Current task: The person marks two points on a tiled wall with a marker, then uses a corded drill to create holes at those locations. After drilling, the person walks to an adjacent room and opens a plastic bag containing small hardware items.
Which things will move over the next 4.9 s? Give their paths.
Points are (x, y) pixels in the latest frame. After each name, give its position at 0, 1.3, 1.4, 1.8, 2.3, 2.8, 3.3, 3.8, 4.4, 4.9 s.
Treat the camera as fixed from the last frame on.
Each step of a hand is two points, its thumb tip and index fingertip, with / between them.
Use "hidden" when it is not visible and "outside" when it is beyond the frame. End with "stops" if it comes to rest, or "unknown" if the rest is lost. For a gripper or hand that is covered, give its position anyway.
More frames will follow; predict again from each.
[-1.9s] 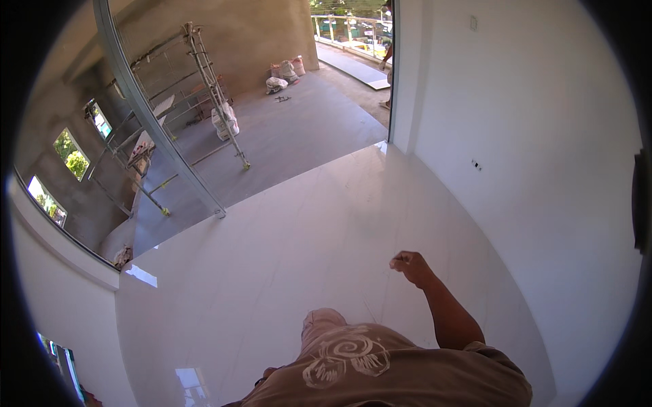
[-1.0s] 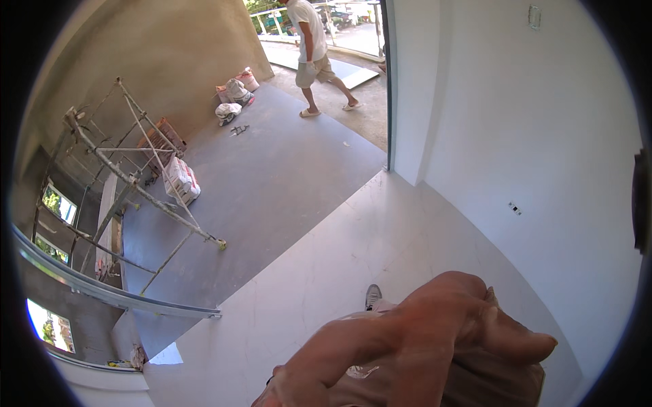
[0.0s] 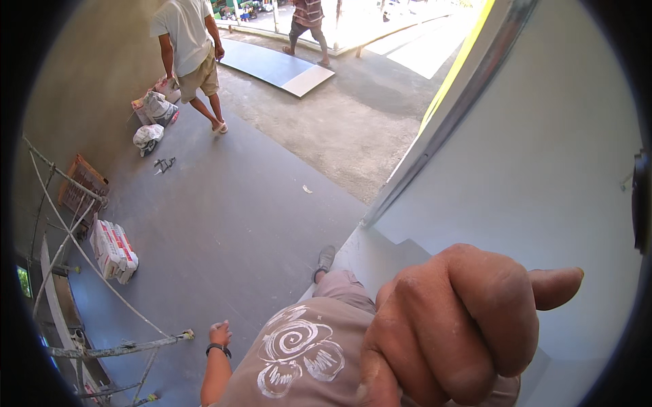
left hand: (226, 321)/(226, 324) (259, 114)/(254, 120) (267, 115)/(261, 120) (322, 94)/(315, 98) (374, 76)/(368, 79) (404, 66)/(399, 66) (443, 63)/(438, 65) (484, 62)/(481, 63) (480, 70)/(477, 70) (503, 80)/(502, 81)
right hand: (580, 262)/(541, 357) (369, 182)/(371, 191) (369, 175)/(370, 185) (408, 124)/(410, 132) (423, 133)/(422, 139) (449, 119)/(447, 124) (487, 105)/(486, 109) (487, 104)/(487, 107) (513, 99)/(513, 102) (518, 115)/(517, 116)

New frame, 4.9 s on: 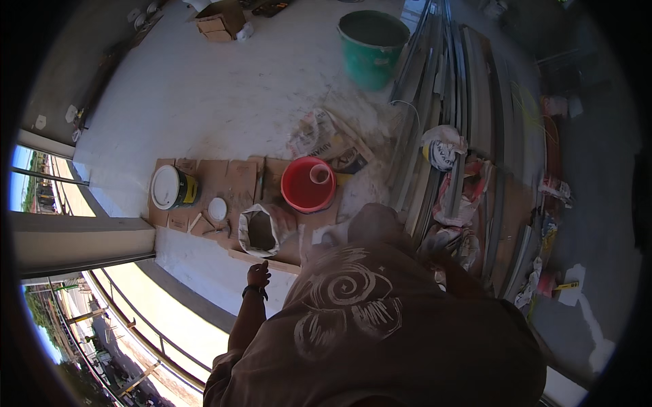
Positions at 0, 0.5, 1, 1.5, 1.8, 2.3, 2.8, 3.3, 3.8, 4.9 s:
left hand: (270, 268)/(269, 267) (291, 203)/(290, 202) (283, 114)/(279, 125) (229, 71)/(227, 82) (231, 78)/(229, 89) (214, 60)/(214, 68) (196, 27)/(195, 33) (220, 6)/(217, 12) (226, 2)/(223, 5) (234, 13)/(235, 19)
right hand: (424, 258)/(424, 258) (434, 187)/(436, 185) (389, 81)/(394, 86) (345, 44)/(351, 48) (315, 25)/(322, 26) (265, 1)/(270, 2) (283, 5)/(287, 6) outside outside outside/(246, 1)

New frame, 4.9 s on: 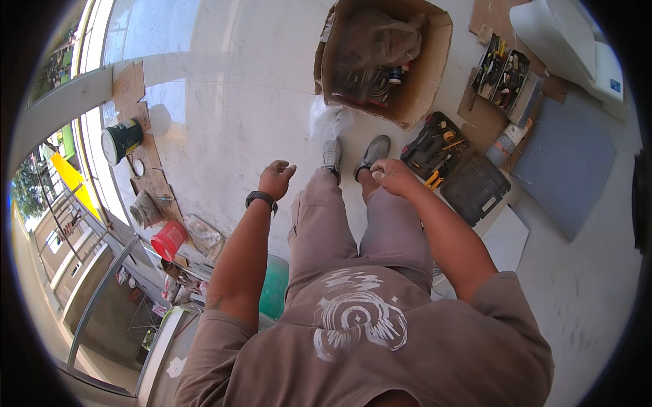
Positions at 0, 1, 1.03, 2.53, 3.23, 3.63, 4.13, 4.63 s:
left hand: (294, 167)/(285, 164) (319, 121)/(306, 104) (319, 121)/(306, 104) (324, 121)/(323, 120) (319, 128)/(318, 122) stops
right hand: (373, 177)/(373, 172) (349, 117)/(350, 113) (349, 116)/(350, 113) (352, 126)/(353, 123) (346, 124)/(347, 123) (347, 126)/(350, 124) (345, 122)/(348, 123) (348, 130)/(351, 126)

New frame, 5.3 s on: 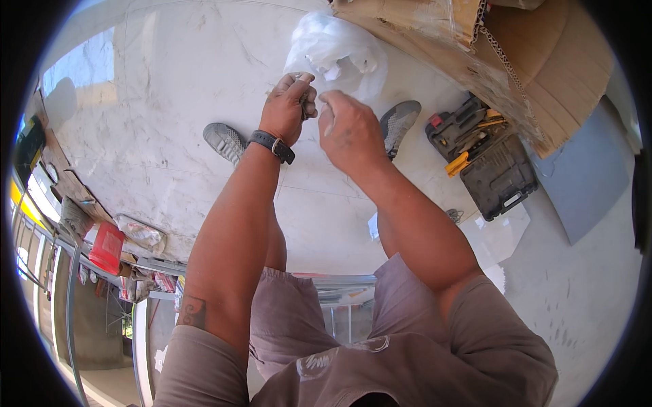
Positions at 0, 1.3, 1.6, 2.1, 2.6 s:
white plastic bag: (336, 54) (330, 36) (333, 35) (327, 30) (326, 37)
small metal hardware pieces: (305, 105) (280, 47) (287, 45) (289, 46) (282, 60)
left hand: (307, 75)/(316, 81) (292, 48)/(291, 46) (301, 44)/(296, 35) (300, 47)/(292, 27) (293, 61)/(282, 40)
right hand: (327, 114)/(326, 101) (348, 66)/(342, 61) (361, 60)/(358, 58) (346, 42)/(343, 37) (330, 66)/(334, 59)

